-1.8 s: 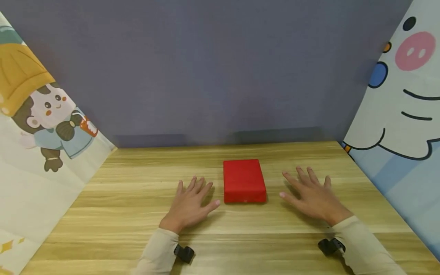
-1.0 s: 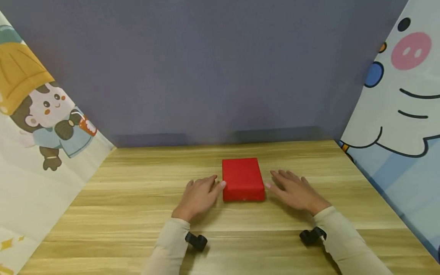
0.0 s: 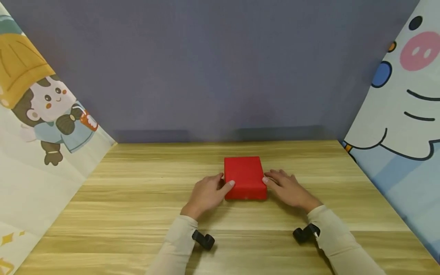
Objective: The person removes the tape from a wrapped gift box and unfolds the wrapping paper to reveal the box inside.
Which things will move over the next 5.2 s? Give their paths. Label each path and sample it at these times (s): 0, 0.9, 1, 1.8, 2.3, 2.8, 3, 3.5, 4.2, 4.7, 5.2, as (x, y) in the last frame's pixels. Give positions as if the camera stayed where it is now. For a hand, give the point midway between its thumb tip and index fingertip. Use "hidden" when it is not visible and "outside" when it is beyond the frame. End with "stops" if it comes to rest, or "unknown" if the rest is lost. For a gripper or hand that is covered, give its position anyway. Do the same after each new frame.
red wrapped gift box: (245, 179) (246, 176) (246, 176) (246, 176) (245, 175) (247, 169) (247, 167) (247, 167) (248, 166) (245, 167) (242, 170)
left hand: (231, 178) (232, 176) (232, 176) (236, 181) (237, 182) (238, 177) (238, 175) (237, 176) (233, 168) (222, 163) (223, 166)

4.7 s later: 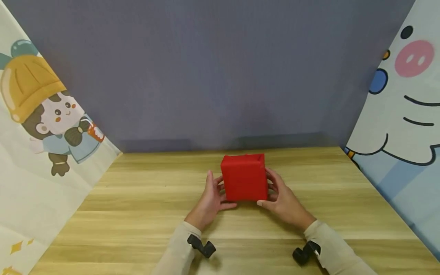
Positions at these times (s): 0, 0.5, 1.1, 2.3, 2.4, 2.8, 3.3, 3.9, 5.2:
red wrapped gift box: (245, 178) (241, 180) (241, 181) (254, 190) (253, 194) (250, 196) (250, 199) stops
left hand: (222, 174) (223, 176) (224, 175) (234, 181) (235, 181) (236, 184) (236, 187) stops
right hand: (263, 186) (261, 189) (263, 189) (270, 184) (269, 185) (267, 190) (267, 192) (265, 195) (269, 188)

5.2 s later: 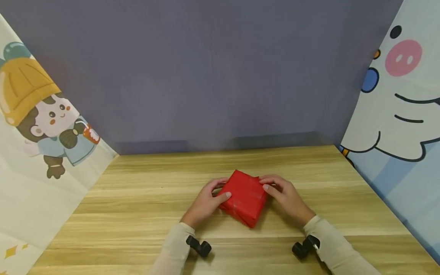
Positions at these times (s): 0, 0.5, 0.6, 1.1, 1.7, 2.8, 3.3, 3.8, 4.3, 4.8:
red wrapped gift box: (243, 198) (245, 196) (245, 196) (246, 193) (247, 189) stops

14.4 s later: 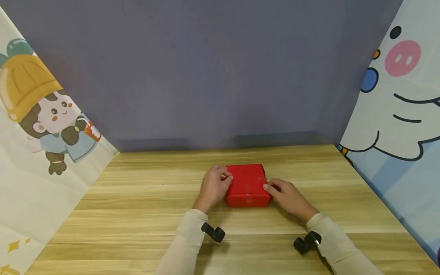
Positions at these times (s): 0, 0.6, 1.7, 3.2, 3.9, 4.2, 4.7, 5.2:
left hand: (234, 179) (234, 179) (229, 178) (234, 181) (227, 178) (222, 177) (223, 177) (228, 181)

